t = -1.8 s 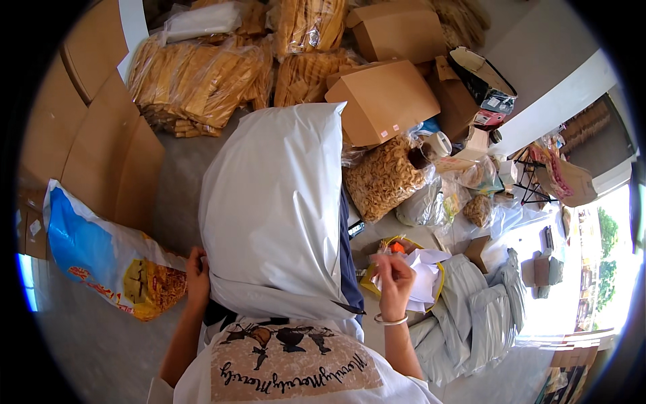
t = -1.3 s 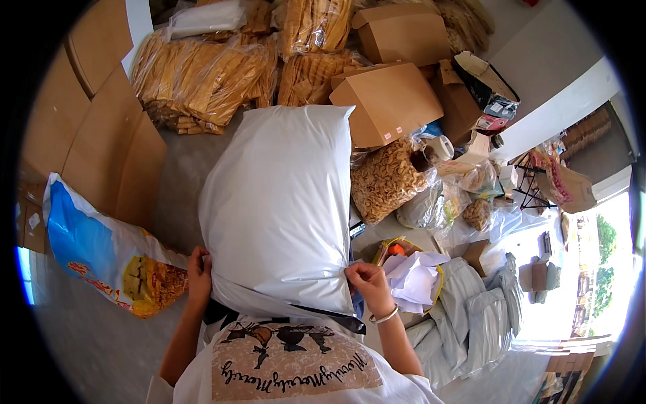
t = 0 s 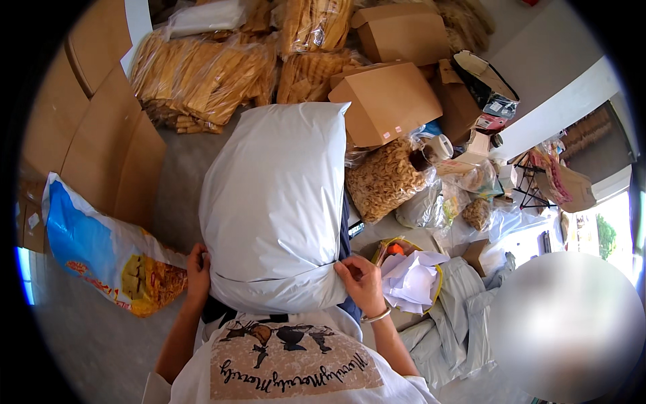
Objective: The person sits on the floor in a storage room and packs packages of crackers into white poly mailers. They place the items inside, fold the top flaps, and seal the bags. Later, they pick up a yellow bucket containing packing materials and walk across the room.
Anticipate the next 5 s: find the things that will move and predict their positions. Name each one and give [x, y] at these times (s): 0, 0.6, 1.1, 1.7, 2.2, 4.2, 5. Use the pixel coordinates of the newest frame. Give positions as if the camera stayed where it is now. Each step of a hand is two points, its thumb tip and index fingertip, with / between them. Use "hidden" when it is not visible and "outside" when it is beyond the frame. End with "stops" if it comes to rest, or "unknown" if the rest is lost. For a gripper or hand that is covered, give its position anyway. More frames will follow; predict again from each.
white poly mailer: [277, 210] [273, 208] [288, 215] [501, 259] [498, 306] stops
white poly mailer: hidden hidden hidden hidden [323, 201] [323, 201] [312, 221]
clear package of crackers with orange label: hidden hidden hidden [348, 163] [348, 163] [266, 179] [269, 193]
left hand: [209, 256]/[209, 252] [211, 264]/[197, 237] [212, 269]/[214, 227] [469, 249]/[460, 213] [292, 169]/[287, 133] [247, 213]/[238, 212] [282, 254]/[275, 254]
right hand: [340, 264]/[345, 268] [307, 278]/[332, 270] [330, 264]/[318, 250] [496, 323]/[505, 315] [452, 309]/[450, 312] [395, 207]/[391, 199] [307, 242]/[314, 246]

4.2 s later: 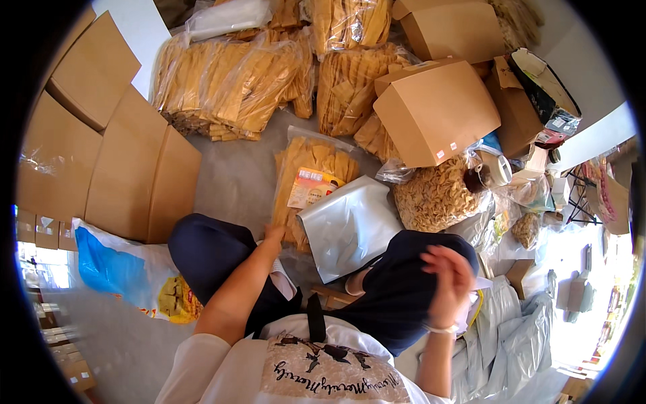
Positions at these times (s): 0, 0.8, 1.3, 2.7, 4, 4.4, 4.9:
white poly mailer: [349, 226] [359, 230] [355, 235] [373, 214] [284, 175] [287, 183] [296, 185]
clear package of crackers with orange label: [311, 190] [313, 209] [309, 211] [260, 157] [318, 272] [311, 247] [311, 247]
left hand: [290, 225]/[282, 223] [323, 274]/[317, 272] [291, 161]/[285, 141] [203, 42]/[210, 60] outside/[373, 403] [265, 287]/[221, 236] [236, 215]/[258, 170]
right hand: [442, 256]/[440, 245] [352, 256]/[359, 259] [346, 265]/[354, 266] [422, 154]/[420, 152] [286, 142]/[288, 146] [264, 232]/[272, 219] [427, 131]/[455, 70]

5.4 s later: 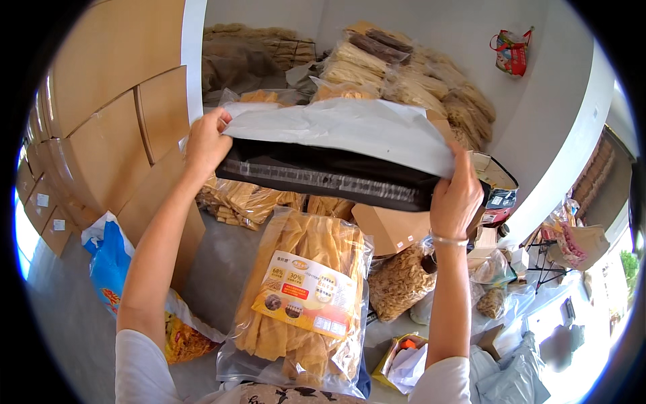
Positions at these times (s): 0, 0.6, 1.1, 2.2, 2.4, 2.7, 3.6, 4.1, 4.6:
white poly mailer: [338, 146] [336, 182] [333, 211] [326, 266] [322, 272] [318, 279] [321, 296] [317, 291] [295, 291]
clear package of crackers with orange label: [303, 295] [303, 295] [303, 295] [343, 298] [343, 305] [319, 320] hidden hidden hidden
thin adhesive liner strip: [318, 180] hidden hidden [343, 329] [331, 330] [315, 340] [329, 352] [335, 358] [302, 355]
left hand: [230, 141]/[237, 126] [270, 211]/[273, 207] [260, 219]/[262, 223] [251, 263]/[259, 248] [255, 273]/[266, 259] [250, 297]/[274, 278] [244, 338]/[255, 327] [206, 325]/[220, 307] [192, 309]/[208, 297]
right hand: [449, 175]/[447, 150] [374, 243]/[373, 237] [388, 256]/[384, 246] [440, 290]/[435, 290] [436, 305]/[433, 296] [392, 350]/[377, 338] [363, 346]/[372, 330] [405, 354]/[402, 343] [389, 357]/[389, 349]

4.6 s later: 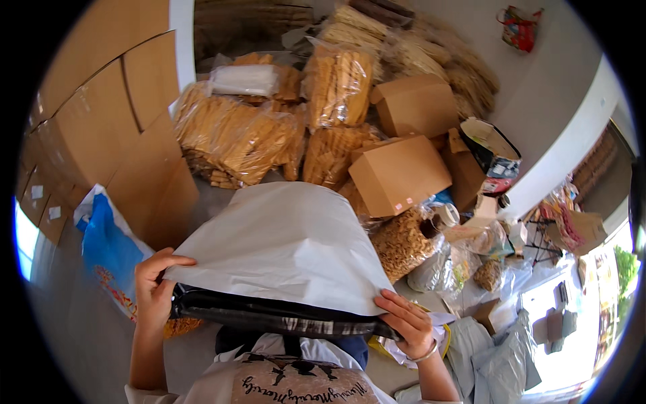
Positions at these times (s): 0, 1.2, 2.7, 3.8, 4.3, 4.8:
white poly mailer: [283, 252] [291, 275] [288, 260] [291, 258] [290, 264] [298, 271]
thin adhesive liner strip: [293, 324] hidden hidden hidden hidden [497, 279]
left hand: [175, 280]/[191, 264] [230, 339]/[231, 336] [207, 329]/[202, 327] [201, 327]/[199, 324] [205, 335]/[195, 333] [201, 364]/[180, 347]
right hand: [384, 325]/[385, 316] [379, 345]/[376, 343] [216, 321]/[217, 319] [215, 319]/[216, 317] [221, 317]/[222, 313] [499, 296]/[495, 299]

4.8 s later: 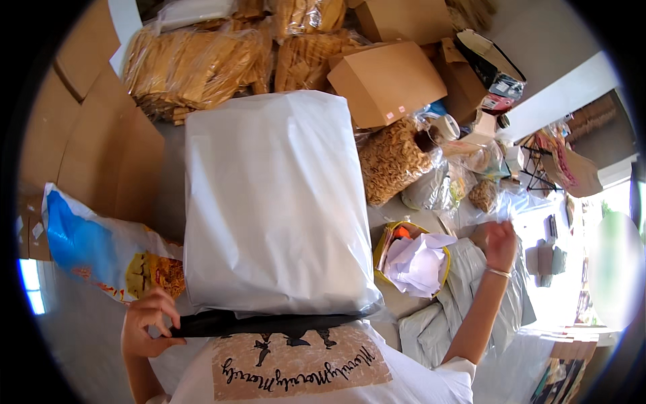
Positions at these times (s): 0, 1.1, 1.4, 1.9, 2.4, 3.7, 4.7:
white poly mailer: [275, 207] [276, 201] [276, 197] [279, 191] [271, 189] [275, 186] [276, 174]
left hand: [192, 348]/[164, 338] [168, 273]/[158, 281] [173, 264]/[165, 273] [207, 245]/[203, 250] [208, 248]/[206, 250] [374, 269]/[379, 252] [361, 256]/[360, 256]
right hand: [506, 226]/[502, 229] [377, 294]/[383, 292] [374, 280]/[381, 283] [386, 267]/[387, 269] [399, 253]/[396, 247] [378, 238]/[372, 250] [419, 224]/[408, 229]

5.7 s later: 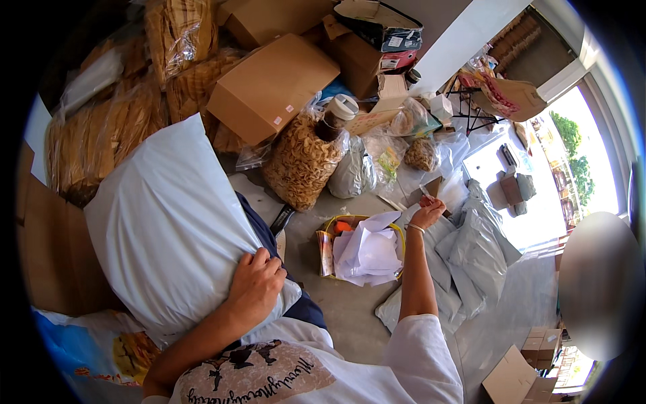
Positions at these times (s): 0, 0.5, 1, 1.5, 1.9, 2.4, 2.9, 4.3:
white poly mailer: [180, 232] [183, 228] [183, 226] [174, 236] [174, 237] [185, 253] [403, 197] [507, 227]
white poly mailer: [252, 194] [252, 194] [252, 194] [252, 194] [252, 194] [252, 194] hidden [219, 223]
thin adhesive liner strip: [425, 192] [380, 197] hidden hidden hidden hidden hidden hidden
left hand: [277, 283]/[278, 277] [282, 282]/[279, 276] [284, 283]/[280, 277] [215, 268]/[221, 239] [204, 339]/[191, 316] [144, 320]/[144, 300] [154, 248]/[197, 204] [199, 243]/[201, 237]
right hand: [435, 200]/[429, 199] [386, 199]/[384, 194] [399, 221]/[403, 213] [267, 308]/[268, 266] [243, 310]/[234, 268] [236, 296]/[240, 241] [434, 262]/[426, 238] [276, 208]/[293, 162]

